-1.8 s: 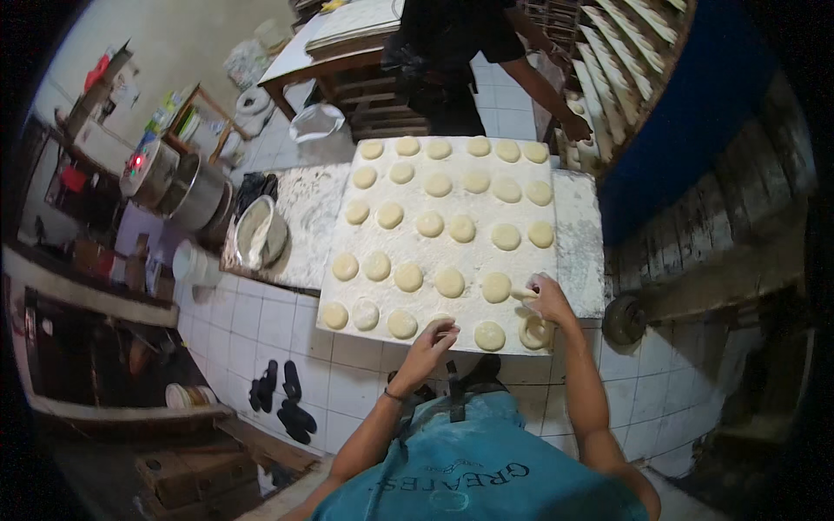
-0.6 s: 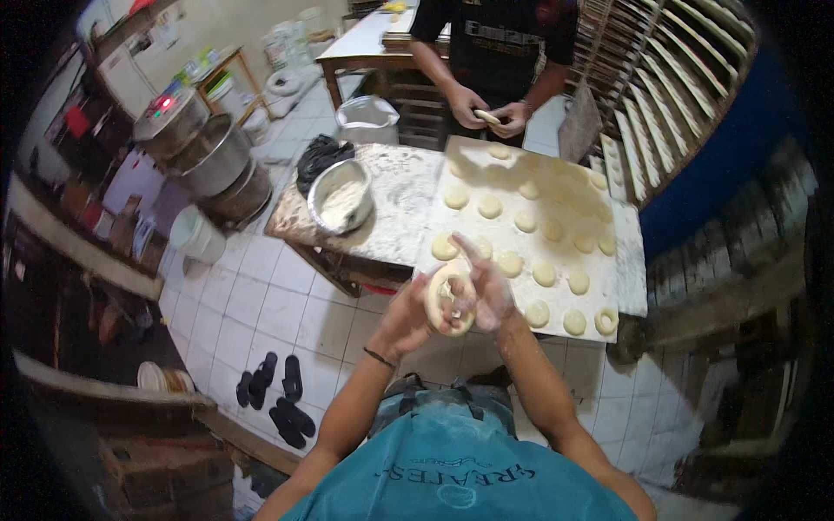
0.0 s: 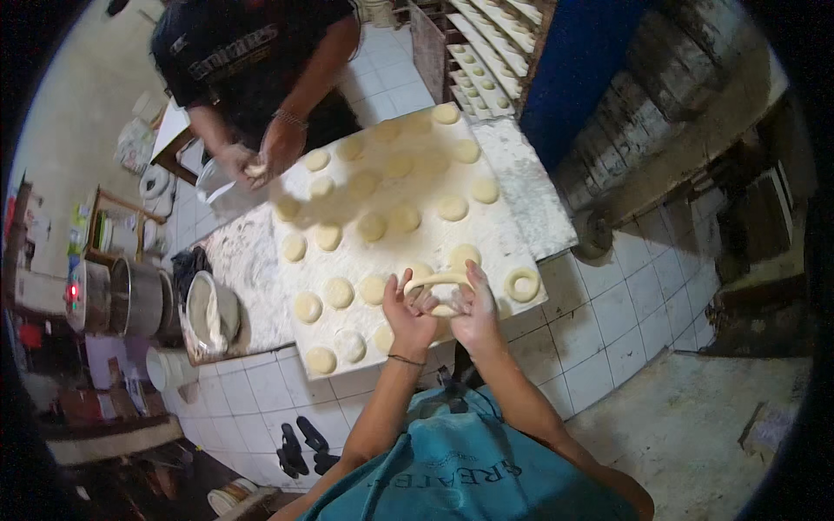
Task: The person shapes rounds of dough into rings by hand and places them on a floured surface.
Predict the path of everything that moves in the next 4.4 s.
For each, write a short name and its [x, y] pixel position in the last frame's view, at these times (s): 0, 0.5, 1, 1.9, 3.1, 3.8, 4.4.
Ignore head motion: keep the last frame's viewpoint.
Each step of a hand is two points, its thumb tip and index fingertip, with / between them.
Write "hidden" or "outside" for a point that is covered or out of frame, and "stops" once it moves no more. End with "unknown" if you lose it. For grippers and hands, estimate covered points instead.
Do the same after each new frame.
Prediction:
pale dough piece: [440, 292] [511, 247] [506, 241] stops
pale dough piece: [485, 190] [485, 190] [478, 200] [351, 335] [439, 257] [488, 189] [487, 194]
pale dough piece: [465, 151] [465, 151] [465, 151] [465, 151] [465, 151] [465, 151] [472, 168]
left hand: [396, 278]/[415, 273] [498, 238]/[483, 222] [476, 267]/[464, 254] [357, 335]/[329, 312] [387, 245]/[415, 240] [478, 200]/[473, 180] [452, 249]/[444, 239]
right hand: [474, 270]/[465, 263] [524, 234]/[524, 228] [478, 204]/[476, 192] [373, 331]/[359, 313] [463, 241]/[453, 241] [511, 171]/[510, 167] [471, 178]/[472, 169]

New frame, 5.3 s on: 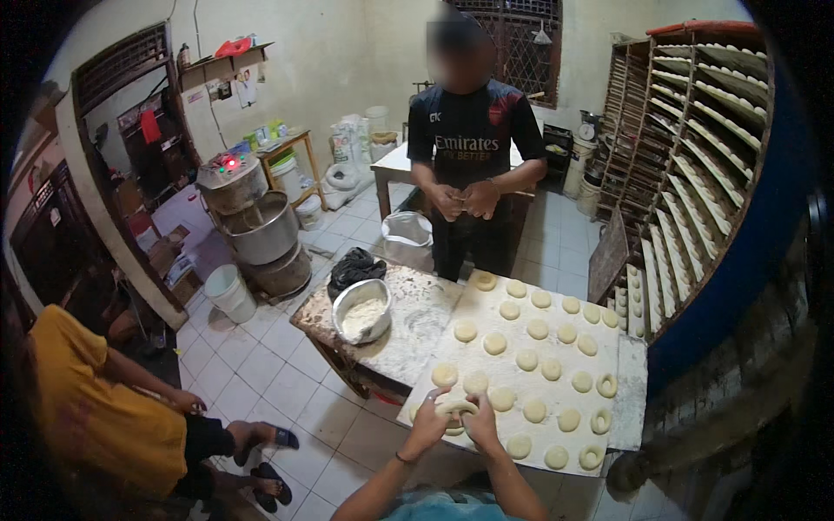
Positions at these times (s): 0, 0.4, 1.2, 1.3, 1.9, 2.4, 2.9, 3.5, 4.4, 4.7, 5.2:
pale dough piece: [455, 409] [444, 426] [595, 388] [604, 396] [607, 349] stops
pale dough piece: [556, 457] [556, 457] [556, 457] [556, 457] [556, 457] [550, 460] [547, 460] [477, 478] [638, 461] [648, 432] [652, 458]
left hand: [454, 413]/[447, 388] [408, 385]/[443, 383] [577, 372]/[589, 378] [596, 373]/[605, 382] [601, 351]/[599, 338] [602, 369]/[602, 357] [534, 458]/[528, 443] [481, 476]/[473, 461] [621, 446]/[623, 441] [612, 417]/[625, 413] [620, 438]/[633, 436]
right hand: [458, 413]/[466, 397] [466, 401]/[448, 391] [611, 377]/[605, 376] [615, 382]/[605, 378] [633, 363]/[628, 363] [553, 463]/[546, 452] [543, 465]/[544, 454] [482, 468]/[478, 457] [644, 427]/[628, 423] [663, 408]/[651, 404] [667, 424]/[644, 424]

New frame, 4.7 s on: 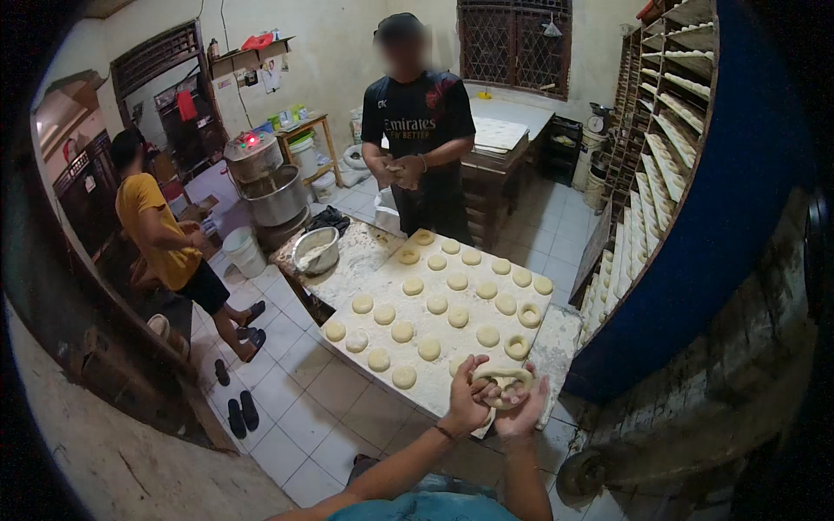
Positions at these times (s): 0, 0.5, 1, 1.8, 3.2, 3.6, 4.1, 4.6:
pale dough piece: [502, 387] [494, 417] [474, 460] [440, 401] stops
pale dough piece: [459, 369] [459, 369] [459, 369] [459, 369] [501, 401] [457, 456] [380, 338] [345, 352]
left hand: [469, 359]/[488, 361] [468, 382]/[488, 388] [474, 433]/[488, 446] [434, 411]/[434, 396] [489, 395]/[501, 381] [472, 413]/[488, 433] [358, 308]/[374, 315] [352, 325]/[367, 331]
right hand: [546, 376]/[527, 364] [538, 392]/[510, 382] [506, 429]/[487, 428] [470, 379]/[475, 366] [502, 403]/[508, 399] [495, 452]/[489, 433] [431, 350]/[417, 326] [375, 351]/[365, 347]

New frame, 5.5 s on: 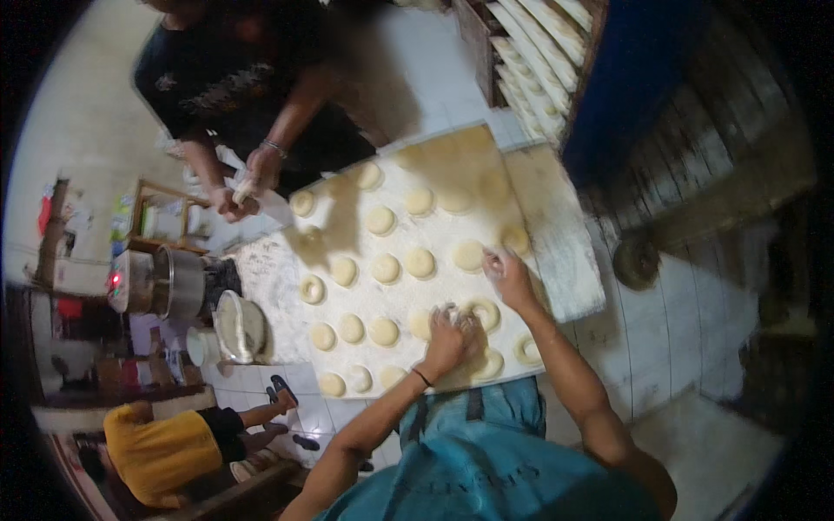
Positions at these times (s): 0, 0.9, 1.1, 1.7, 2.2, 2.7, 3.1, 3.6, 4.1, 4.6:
pale dough piece: [470, 255] [415, 347] [374, 388] [324, 424] [333, 456] [361, 377] [465, 300] [470, 260] stops
pale dough piece: [455, 198] [455, 198] [455, 198] [455, 198] [455, 198] [455, 198] [455, 198] [455, 198] [459, 212] [352, 322]
left hand: [476, 339]/[476, 322] [418, 350]/[414, 336] [378, 388]/[368, 369] [305, 429]/[310, 409] [300, 442]/[330, 422] [325, 366]/[341, 359] [443, 268]/[453, 264] [467, 261]/[456, 241] [450, 256]/[440, 242] [363, 318]/[349, 301]
right hand: [487, 271]/[490, 254] [423, 349]/[425, 332] [382, 382]/[380, 369] [334, 409]/[330, 395] [331, 427]/[320, 419] [397, 342]/[385, 330] [486, 278]/[473, 276] [468, 210]/[465, 192] [464, 223]/[460, 211] [368, 318]/[364, 304]

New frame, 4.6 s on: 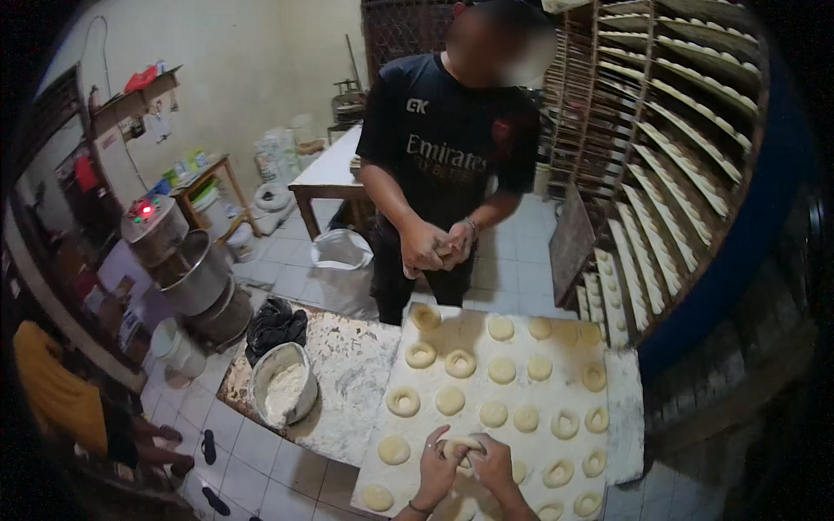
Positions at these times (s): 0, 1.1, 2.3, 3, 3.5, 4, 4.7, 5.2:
pale dough piece: [460, 449] [499, 489] [564, 391] [557, 380] [568, 379] stops
pale dough piece: [500, 513] [500, 513] [500, 513] [500, 513] [500, 513] [498, 508] [569, 511] [679, 478]
left hand: [470, 449]/[454, 430] [472, 462]/[502, 459] [558, 375]/[545, 366] [558, 400]/[556, 384] [537, 410]/[534, 391] outside [571, 512]/[559, 496] [670, 472]/[674, 461]
right hand: [473, 450]/[472, 437] [533, 445]/[504, 442] [579, 372]/[574, 368] [616, 433]/[611, 427] [542, 486]/[536, 478] [499, 509]/[497, 497] [567, 503]/[564, 490] [693, 459]/[683, 449]

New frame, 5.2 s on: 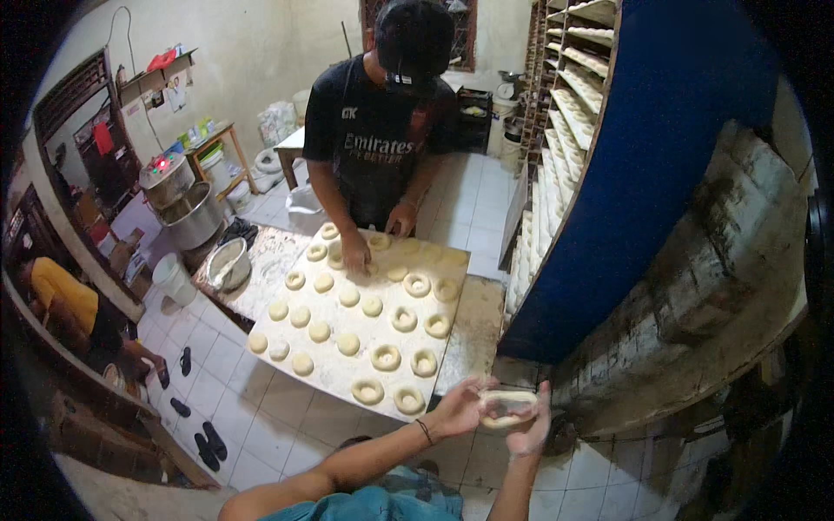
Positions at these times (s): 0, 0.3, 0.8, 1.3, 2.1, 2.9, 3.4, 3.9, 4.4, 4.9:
pale dough piece: [506, 408] [499, 419] [401, 384] [345, 385] [332, 373] stops
pale dough piece: [302, 363] [302, 363] [302, 363] [302, 363] [296, 369] [495, 431] [493, 442] [415, 399] [318, 378] [306, 366]
left hand: [487, 390]/[506, 387] [486, 383]/[505, 387] [372, 368]/[391, 367] [346, 374]/[342, 361] [290, 370]/[291, 359] [483, 410]/[486, 393] [472, 407]/[495, 408] [392, 383]/[410, 378] [311, 364]/[309, 363] [304, 377]/[294, 361]
right hand: [536, 399]/[529, 384] [537, 397]/[512, 390] [432, 365]/[422, 366] [361, 366]/[369, 363] [304, 380]/[308, 370] [496, 429]/[507, 415] [528, 423]/[507, 409] [464, 379]/[452, 373] [339, 359]/[346, 354] [369, 353]/[370, 336]

